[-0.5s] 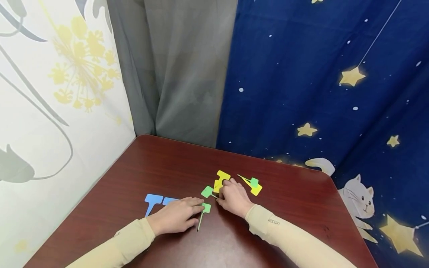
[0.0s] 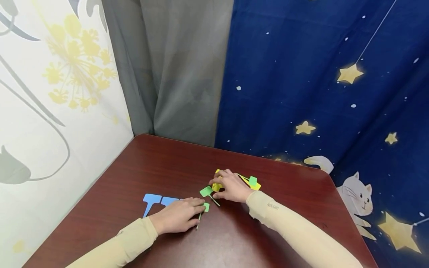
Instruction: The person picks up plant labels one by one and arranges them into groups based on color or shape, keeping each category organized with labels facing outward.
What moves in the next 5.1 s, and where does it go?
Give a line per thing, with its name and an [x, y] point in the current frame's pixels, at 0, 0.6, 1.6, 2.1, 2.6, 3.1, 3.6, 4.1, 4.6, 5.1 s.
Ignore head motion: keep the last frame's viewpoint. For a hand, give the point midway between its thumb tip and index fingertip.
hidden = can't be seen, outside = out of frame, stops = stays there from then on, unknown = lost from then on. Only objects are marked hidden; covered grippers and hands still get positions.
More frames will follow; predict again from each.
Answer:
green plant label: [208, 194] [209, 193] [214, 197] [218, 200] [218, 210] [216, 212] [215, 212] [220, 210] stops
left hand: [199, 215] [199, 218] [199, 218] [199, 219] [200, 219] [200, 220] [200, 218] [204, 217] [215, 221] [214, 220]
right hand: [207, 192] [205, 194] [211, 194] [216, 198] [218, 209] [215, 212] [214, 212] [231, 191] [246, 182] [248, 177]

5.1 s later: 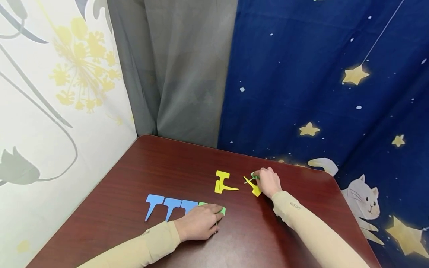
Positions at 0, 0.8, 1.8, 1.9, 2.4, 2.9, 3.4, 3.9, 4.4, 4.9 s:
green plant label: [254, 176] [254, 175] [256, 175] [256, 175] [261, 167] [247, 186] [238, 206] [234, 214] stops
right hand: [251, 178] [250, 176] [253, 174] [254, 174] [259, 166] [245, 185] [235, 205] [232, 214] [230, 215] [243, 196]

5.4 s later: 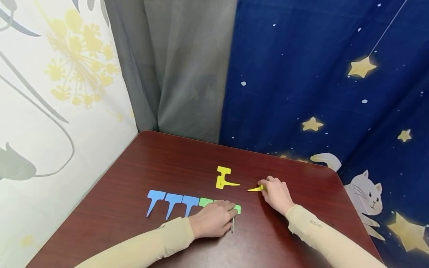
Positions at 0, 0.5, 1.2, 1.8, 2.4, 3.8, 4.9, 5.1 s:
yellow plant label: [260, 188] [259, 184] [258, 184] [259, 186] [258, 191] [248, 215] stops
left hand: [231, 218] [233, 219] [232, 224] [232, 225] [232, 224] [225, 221] [217, 219] [217, 219]
right hand: [256, 189] [254, 183] [255, 185] [258, 185] [258, 189] [248, 214] [238, 185] [232, 175]

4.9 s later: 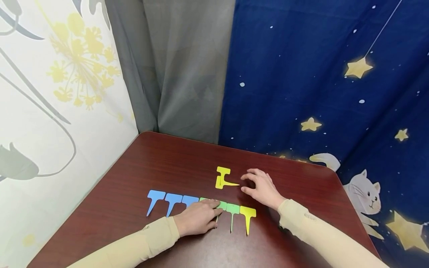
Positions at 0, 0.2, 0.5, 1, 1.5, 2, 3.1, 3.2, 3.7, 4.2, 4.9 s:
yellow plant label: [223, 173] [223, 173] [223, 172] [223, 171] [223, 172] [225, 174] [245, 185] [250, 188] [260, 205] [266, 215] [265, 218]
right hand: [238, 185] [231, 175] [223, 170] [220, 172] [220, 170] [223, 173] [244, 184] [249, 188] [260, 204] [264, 214] [264, 215]

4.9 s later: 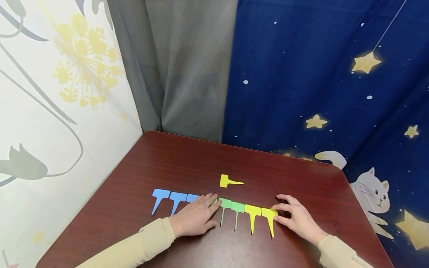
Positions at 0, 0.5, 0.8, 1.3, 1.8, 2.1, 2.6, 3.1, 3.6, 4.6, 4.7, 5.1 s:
yellow plant label: [227, 181] [227, 181] [227, 181] [226, 180] [228, 181] [229, 181] [230, 181] [231, 179] [238, 179] [273, 201] [275, 202] [285, 210]
left hand: [215, 212] [201, 207] [197, 206] [193, 207] [193, 206] [193, 207] [194, 207] [193, 207] [203, 209] unknown
right hand: [269, 214] [257, 196] [242, 185] [227, 184] [228, 183] [227, 178] [226, 182] [229, 177] [236, 177] [271, 199] [274, 201] [283, 208]

